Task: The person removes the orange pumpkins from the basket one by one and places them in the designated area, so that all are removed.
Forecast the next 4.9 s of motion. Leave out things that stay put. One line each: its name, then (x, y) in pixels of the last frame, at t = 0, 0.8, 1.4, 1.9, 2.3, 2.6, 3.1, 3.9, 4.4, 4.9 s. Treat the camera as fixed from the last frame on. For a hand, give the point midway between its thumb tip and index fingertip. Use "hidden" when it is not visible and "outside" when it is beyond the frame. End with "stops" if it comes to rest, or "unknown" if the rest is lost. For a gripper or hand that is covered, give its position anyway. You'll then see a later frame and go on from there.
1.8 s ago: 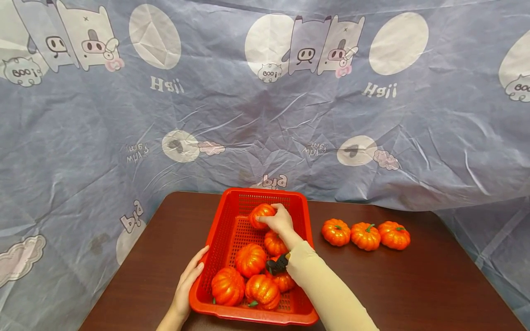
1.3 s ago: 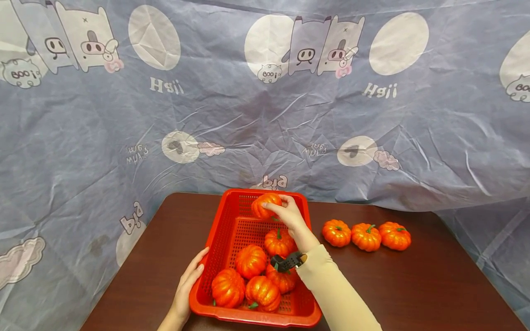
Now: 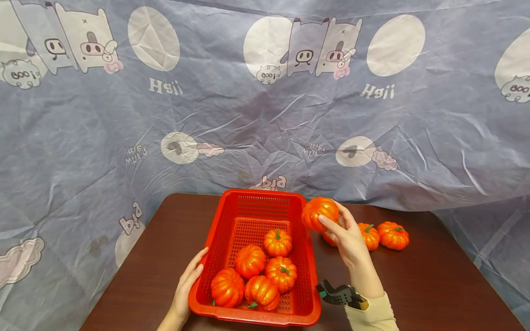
orange pumpkin: (320, 214) (340, 237) (345, 250) (345, 258) (345, 261) (339, 264) (341, 260) stops
right hand: (331, 209) (348, 231) (351, 247) (351, 254) (352, 258) (352, 261) (356, 261) (346, 222) (306, 210) (280, 216)

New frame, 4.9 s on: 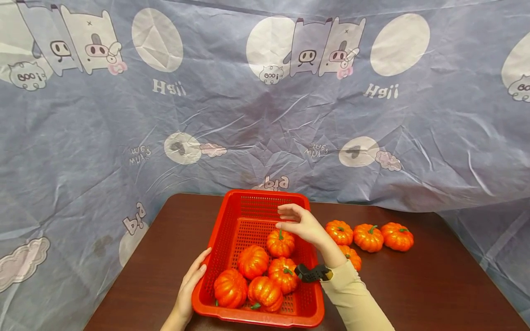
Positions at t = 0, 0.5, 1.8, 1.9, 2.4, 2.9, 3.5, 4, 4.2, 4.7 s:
orange pumpkin: (281, 244) (281, 244) (281, 240) (282, 240) (302, 230) (332, 235) (362, 244) (383, 254) (384, 259) (383, 265)
right hand: (283, 217) (280, 223) (285, 225) (286, 224) (313, 216) (347, 221) (382, 231) (406, 244) (405, 246) (399, 251)

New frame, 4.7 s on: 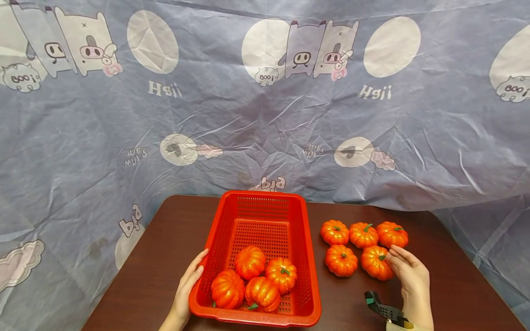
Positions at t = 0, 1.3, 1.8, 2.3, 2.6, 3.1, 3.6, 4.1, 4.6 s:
orange pumpkin: (250, 263) (250, 263) (250, 263) (250, 263) (250, 263) (250, 263) (250, 264) (255, 245) (284, 220)
right hand: (394, 249) (336, 220) (281, 217) (250, 240) (249, 250) (253, 258) (256, 261) (260, 242) (295, 217)

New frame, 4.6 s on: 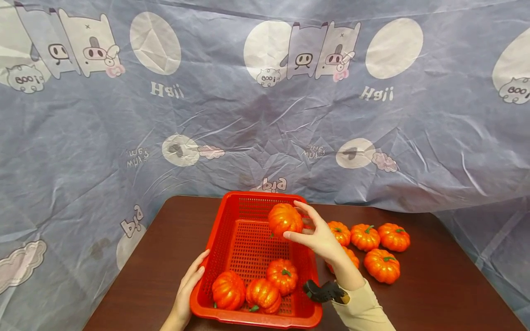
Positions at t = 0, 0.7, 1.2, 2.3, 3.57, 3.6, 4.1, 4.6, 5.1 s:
orange pumpkin: (285, 222) (348, 224) (385, 234) (421, 256) (407, 262) stops
right hand: (296, 218) (360, 222) (396, 236) (434, 260) (425, 263) (425, 263) (426, 246) (383, 222) (329, 223)

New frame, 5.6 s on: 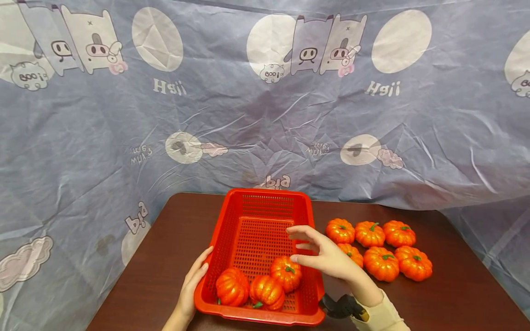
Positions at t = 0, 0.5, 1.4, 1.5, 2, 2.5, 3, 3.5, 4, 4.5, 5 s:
orange pumpkin: (267, 292) (267, 292) (267, 292) (267, 292) (268, 293) (263, 281) (281, 261) (316, 254) (344, 267) (356, 290) (356, 297)
right hand: (295, 245) (274, 265) (270, 285) (271, 288) (274, 291) (273, 272) (294, 254) (328, 249) (356, 267) (369, 289) (371, 293)

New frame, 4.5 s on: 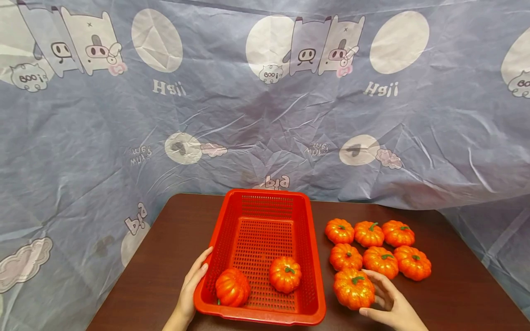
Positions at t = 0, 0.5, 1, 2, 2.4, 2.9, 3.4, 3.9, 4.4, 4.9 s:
orange pumpkin: (285, 274) (285, 274) (285, 274) (285, 274) (285, 274) (285, 274) (285, 274) (280, 283) (275, 291) (271, 281)
right hand: (369, 288) (370, 293) (376, 290) (320, 236) (294, 238) (277, 252) (275, 262) (275, 274) (280, 287) (277, 275)

